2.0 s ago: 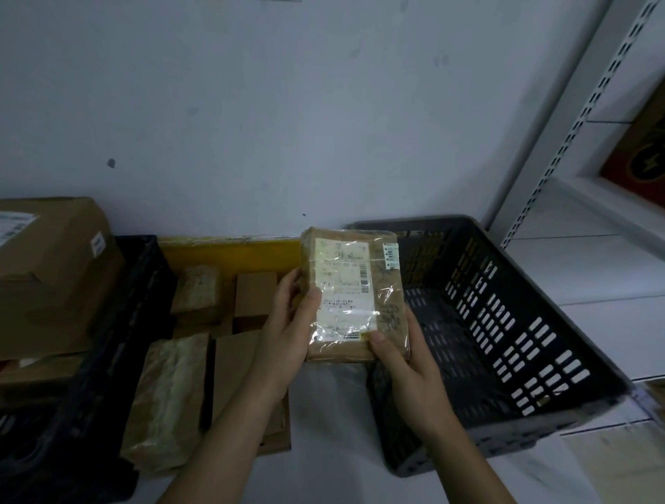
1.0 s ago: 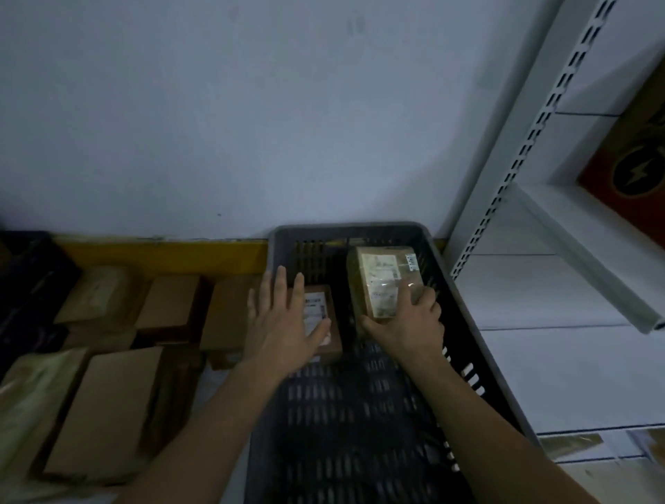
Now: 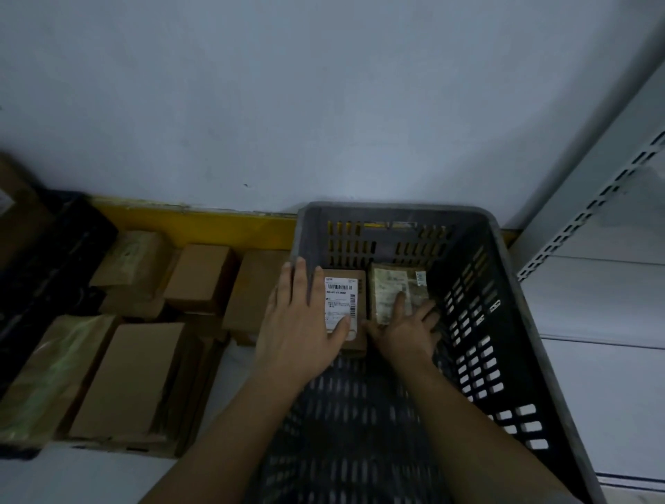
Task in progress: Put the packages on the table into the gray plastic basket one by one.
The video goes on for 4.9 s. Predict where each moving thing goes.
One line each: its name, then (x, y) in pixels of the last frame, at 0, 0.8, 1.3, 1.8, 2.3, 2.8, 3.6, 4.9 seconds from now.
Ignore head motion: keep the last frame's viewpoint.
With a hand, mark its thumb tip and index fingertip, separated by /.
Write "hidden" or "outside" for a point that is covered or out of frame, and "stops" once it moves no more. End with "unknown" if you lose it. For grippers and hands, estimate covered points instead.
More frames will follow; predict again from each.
small tape-wrapped box with label: (400, 297) (393, 310) stops
brown cardboard box with label: (135, 380) (135, 380) (135, 380) (143, 377) (119, 364) (89, 351) (212, 399) (332, 399)
left hand: (349, 313)/(317, 263) (190, 350)/(160, 311) (101, 404)/(98, 362) (79, 396)/(86, 364) (71, 359)/(116, 319) (103, 352)/(103, 317) (242, 394)/(261, 283) (311, 356)/(296, 307)
right hand: (362, 320)/(405, 294) (227, 308)/(270, 258) (115, 419)/(177, 363) (98, 415)/(173, 364) (166, 396)/(175, 374) (95, 387)/(175, 338) (187, 447)/(358, 357) (318, 441)/(349, 366)

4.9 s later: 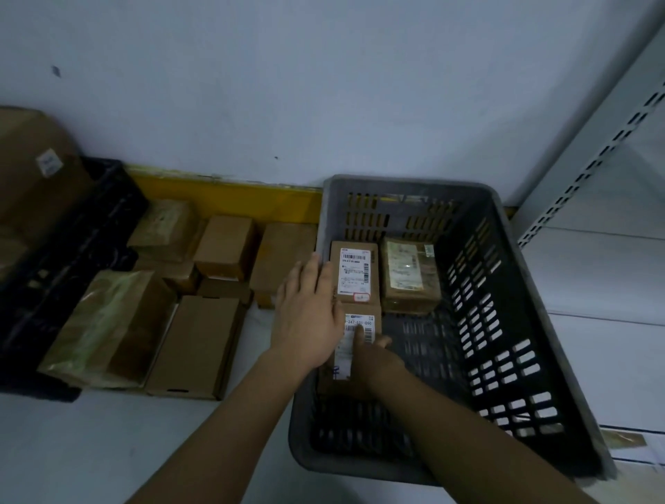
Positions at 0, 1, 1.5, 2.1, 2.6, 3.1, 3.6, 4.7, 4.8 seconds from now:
flat brown mailer box: (195, 346) (195, 346) (203, 343) (156, 312) (139, 282) (177, 277) (426, 300) (412, 357) (411, 357)
left hand: (339, 299)/(326, 260) (155, 323)/(138, 287) (151, 359)/(146, 315) (143, 318)/(145, 292) (129, 294)/(140, 279) (179, 279)/(188, 257) (329, 308)/(328, 262) (358, 324)/(338, 276) (359, 322)/(339, 274)
right hand: (337, 385)/(364, 324) (186, 319)/(227, 280) (198, 383)/(238, 348) (182, 341)/(198, 308) (168, 324)/(194, 293) (231, 308)/(241, 255) (479, 330)/(485, 280) (416, 361)/(437, 348) (424, 357)/(434, 360)

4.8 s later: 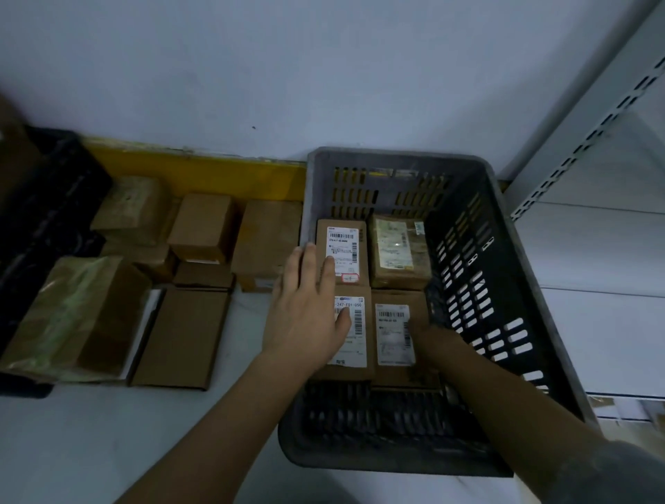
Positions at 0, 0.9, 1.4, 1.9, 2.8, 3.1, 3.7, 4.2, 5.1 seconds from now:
flat brown mailer box: (401, 337) (391, 349) (391, 349) (391, 349) (391, 349) (391, 349) (391, 349) (391, 349) hidden
flat brown mailer box: (183, 338) (183, 338) (183, 338) (192, 335) (93, 279) (111, 280) (127, 270) (393, 279) (405, 333)
left hand: (349, 307)/(327, 256) (249, 287)/(224, 250) (140, 340)/(126, 295) (116, 351)/(113, 302) (99, 279)/(119, 272) (95, 270)/(100, 255) (120, 251)/(132, 233) (302, 288)/(302, 236) (358, 307)/(333, 255)
right hand: (414, 336)/(423, 338) (322, 261)/(350, 228) (189, 342)/(227, 305) (182, 372)/(223, 335) (112, 331)/(130, 289) (136, 329)/(144, 299) (179, 291)/(204, 237) (446, 305)/(469, 248) (415, 352)/(420, 305)

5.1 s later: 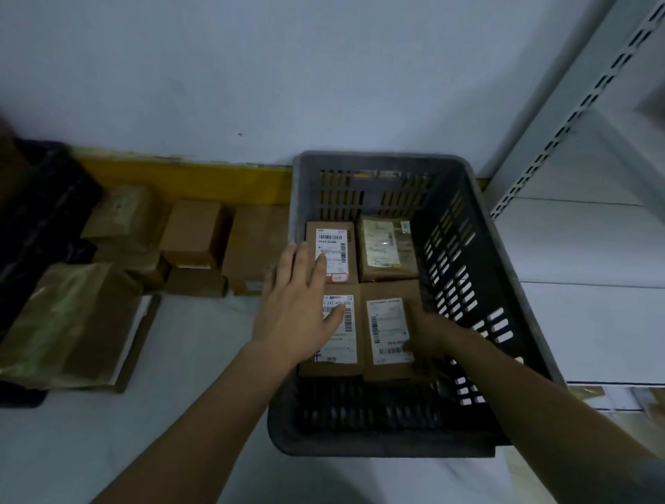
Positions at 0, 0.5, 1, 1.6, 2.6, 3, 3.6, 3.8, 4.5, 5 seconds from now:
long box wrapped in yellowish tape: (73, 324) (73, 324) (73, 324) (73, 324) (78, 273) (96, 261) (73, 247) (73, 254) (75, 251) (216, 241)
left hand: (345, 303)/(320, 254) (341, 301)/(319, 252) (271, 284)/(246, 242) (77, 338)/(46, 296) (48, 301)/(31, 259) (62, 282)/(77, 256) (53, 253)/(78, 219) (56, 259)/(88, 237) (68, 254)/(78, 195) (163, 260)/(206, 207)
right hand: (405, 348)/(409, 301) (389, 352)/(405, 302) (338, 265)/(363, 234) (120, 331)/(169, 289) (93, 307)/(141, 279) (76, 301)/(139, 260) (69, 300)/(160, 251) (40, 308)/(149, 261) (21, 331)/(140, 255) (195, 316)/(311, 254)

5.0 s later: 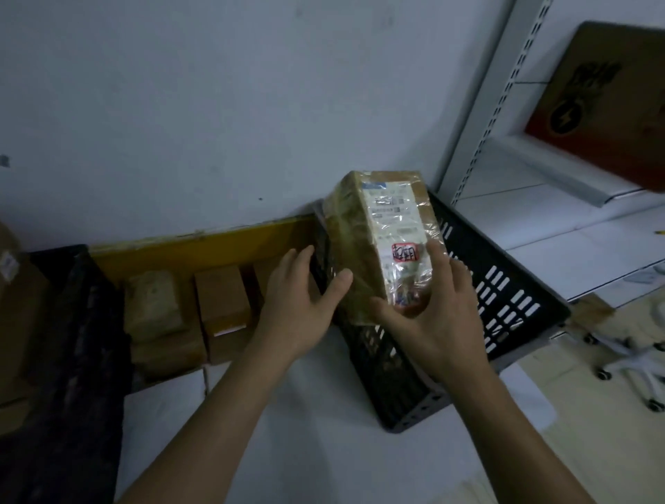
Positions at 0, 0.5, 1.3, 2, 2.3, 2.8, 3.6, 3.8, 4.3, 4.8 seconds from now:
long box wrapped in yellowish tape: (382, 247) (421, 227) (358, 248) (362, 248) (356, 252) (357, 251) (365, 250) stops
white padded envelope: (158, 426) (158, 426) (158, 426) (158, 426) (158, 426) (158, 426) (158, 426) (158, 426) (171, 424) (164, 408)
left hand: (346, 273)/(314, 245) (396, 278)/(356, 249) (378, 287)/(345, 256) (377, 288)/(346, 257) (378, 288)/(346, 256) (380, 283)/(347, 257) (216, 405)/(158, 389) (205, 427)/(149, 406) (226, 449)/(179, 420) (176, 435)/(179, 440)
right hand: (371, 307)/(429, 242) (416, 255)/(442, 222) (348, 263)/(367, 247) (361, 259)/(378, 244) (345, 277)/(365, 251) (355, 266)/(365, 246) (233, 346)/(242, 310) (218, 377)/(238, 335) (234, 403)/(255, 363) (238, 399)/(257, 363)

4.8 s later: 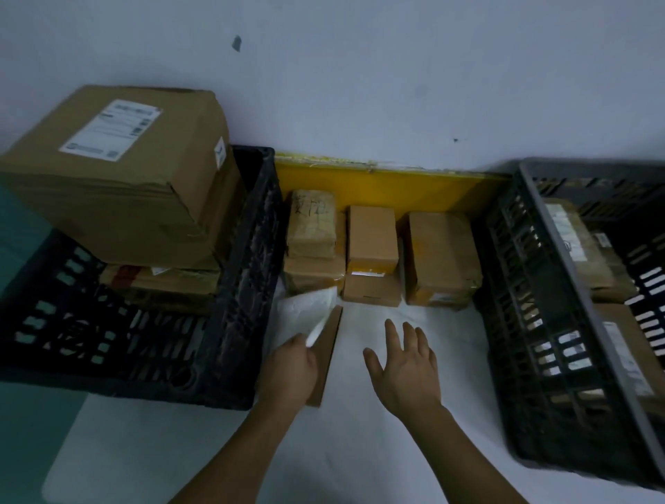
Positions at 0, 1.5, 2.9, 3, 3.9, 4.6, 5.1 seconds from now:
white padded envelope: (301, 324) outside (578, 259) (578, 259) (617, 260) stops
flat brown mailer box: (324, 355) (324, 355) (324, 355) (324, 355) (324, 355) (305, 344) (306, 339)
left hand: (304, 351)/(305, 356) (600, 307)/(566, 261) (593, 285)/(559, 244) (592, 284)/(558, 243) (467, 307)/(420, 280) (331, 364)/(290, 325) (337, 381)/(300, 333)
right hand: (366, 348)/(389, 319) outside (572, 278)/(585, 251) (574, 275)/(586, 250) (565, 256)/(554, 215) (369, 333)/(391, 297) (377, 354)/(398, 325)

